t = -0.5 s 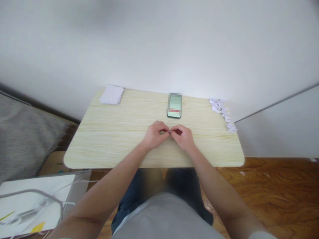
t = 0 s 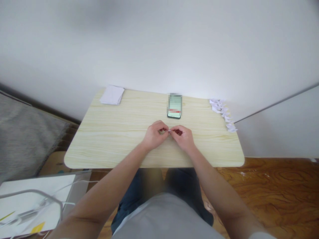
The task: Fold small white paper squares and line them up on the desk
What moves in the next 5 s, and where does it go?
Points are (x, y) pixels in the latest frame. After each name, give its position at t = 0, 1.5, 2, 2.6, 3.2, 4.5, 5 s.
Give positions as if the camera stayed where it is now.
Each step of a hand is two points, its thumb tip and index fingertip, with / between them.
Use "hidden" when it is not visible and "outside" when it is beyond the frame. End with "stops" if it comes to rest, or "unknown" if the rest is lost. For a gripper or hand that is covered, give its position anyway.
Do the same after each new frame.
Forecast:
small white folded paper boat: (169, 131) (173, 116) (178, 60) (179, 46) (182, 53) (183, 61) (182, 65)
left hand: (169, 131)/(169, 132) (168, 119)/(169, 119) (173, 75)/(171, 76) (172, 66)/(171, 65) (178, 74)/(179, 75) (180, 73)/(178, 81) (180, 74)/(181, 84)
right hand: (170, 132)/(170, 132) (173, 124)/(172, 115) (179, 84)/(177, 80) (182, 75)/(181, 70) (184, 73)/(186, 65) (186, 73)/(187, 84) (184, 75)/(184, 82)

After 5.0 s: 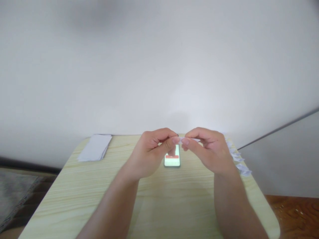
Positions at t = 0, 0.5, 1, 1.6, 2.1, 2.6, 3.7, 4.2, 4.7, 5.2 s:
small white folded paper boat: (181, 141) (182, 136) (180, 132) (182, 134) (195, 153) (226, 152) stops
small white paper sheet: (95, 147) (95, 147) (95, 147) (95, 147) (95, 147) (95, 147) (95, 147) (103, 144) (103, 143) (81, 141)
left hand: (179, 139)/(181, 148) (174, 136)/(174, 144) (171, 132)/(172, 133) (174, 138)/(178, 137) (180, 156)/(181, 155) (139, 166)/(138, 163) (103, 156)/(97, 154) (108, 146)/(103, 147) (105, 151)/(104, 150) (80, 149)/(79, 151)
right hand: (183, 140)/(184, 145) (184, 139)/(183, 147) (191, 131)/(191, 129) (191, 134)/(190, 133) (204, 152)/(202, 152) (232, 154)/(230, 154) (154, 193)/(155, 194) (141, 189)/(141, 190) stops

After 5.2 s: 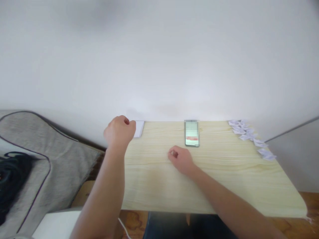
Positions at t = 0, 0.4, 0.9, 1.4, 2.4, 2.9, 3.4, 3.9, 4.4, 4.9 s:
small white paper sheet: (132, 118) (181, 121) (199, 107) (199, 109) (198, 103) (202, 110) (201, 111) (201, 113) (198, 110) (206, 103)
left hand: (131, 124)/(130, 125) (170, 124)/(171, 126) (188, 111)/(187, 108) (184, 111)/(190, 110) (194, 110)/(193, 114) (196, 114)/(194, 123) (195, 112)/(193, 121) (195, 112)/(191, 123) (191, 110)/(189, 117) (199, 107)/(197, 110)
right hand: (169, 155)/(169, 156) (184, 123)/(184, 122) (203, 110)/(204, 109) (211, 112)/(206, 110) (208, 109)/(210, 108) (206, 109)/(204, 109) (205, 108)/(201, 115) (205, 108)/(206, 120) (202, 112)/(202, 120) (208, 110)/(207, 118)

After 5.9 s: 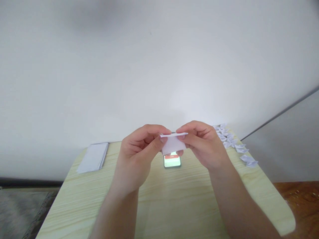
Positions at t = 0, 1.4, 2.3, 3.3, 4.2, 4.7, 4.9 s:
small white paper sheet: (173, 142) (170, 140) (172, 140) (173, 138) (175, 134) (174, 136) (175, 137)
right hand: (179, 137)/(179, 133) (174, 139)/(173, 140) (175, 140)/(177, 138) (177, 137)/(177, 135) (178, 133)/(177, 128) (178, 132)/(175, 128) (179, 132)/(174, 128)

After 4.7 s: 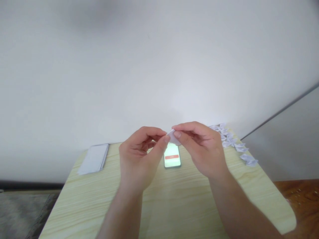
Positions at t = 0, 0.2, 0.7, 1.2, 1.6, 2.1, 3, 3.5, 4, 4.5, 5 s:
small white paper sheet: (173, 137) (174, 138) (174, 139) (174, 139) (174, 138) (175, 137) (176, 140) (174, 147) (175, 140) (183, 143) (181, 144)
left hand: (169, 139)/(166, 135) (170, 139)/(168, 133) (171, 140)/(171, 137) (171, 141)/(167, 136) (172, 141)/(169, 138) (170, 142)/(169, 143) (172, 139)/(173, 144) (169, 141)/(169, 153) (171, 138)/(167, 153) (176, 146)/(172, 157) (176, 147)/(173, 159)
right hand: (177, 133)/(174, 130) (177, 133)/(173, 129) (175, 135)/(174, 131) (176, 136)/(175, 132) (179, 134)/(178, 131) (180, 132)/(179, 132) (180, 132)/(181, 135) (180, 136)/(182, 147) (183, 130)/(183, 142) (183, 130)/(182, 138) (179, 132)/(180, 138)

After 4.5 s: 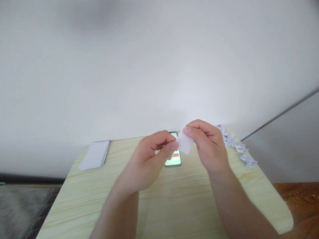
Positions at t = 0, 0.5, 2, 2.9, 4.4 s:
small white paper sheet: (184, 141) (182, 142) (175, 140) (172, 142) (174, 137)
left hand: (177, 144)/(173, 155) (177, 145)/(174, 157) (171, 145)/(169, 142) (165, 142)/(164, 139) (169, 143)/(168, 139)
right hand: (184, 129)/(184, 137) (181, 130)/(181, 137) (180, 135)/(178, 132) (176, 139)/(175, 134) (178, 144)/(177, 142)

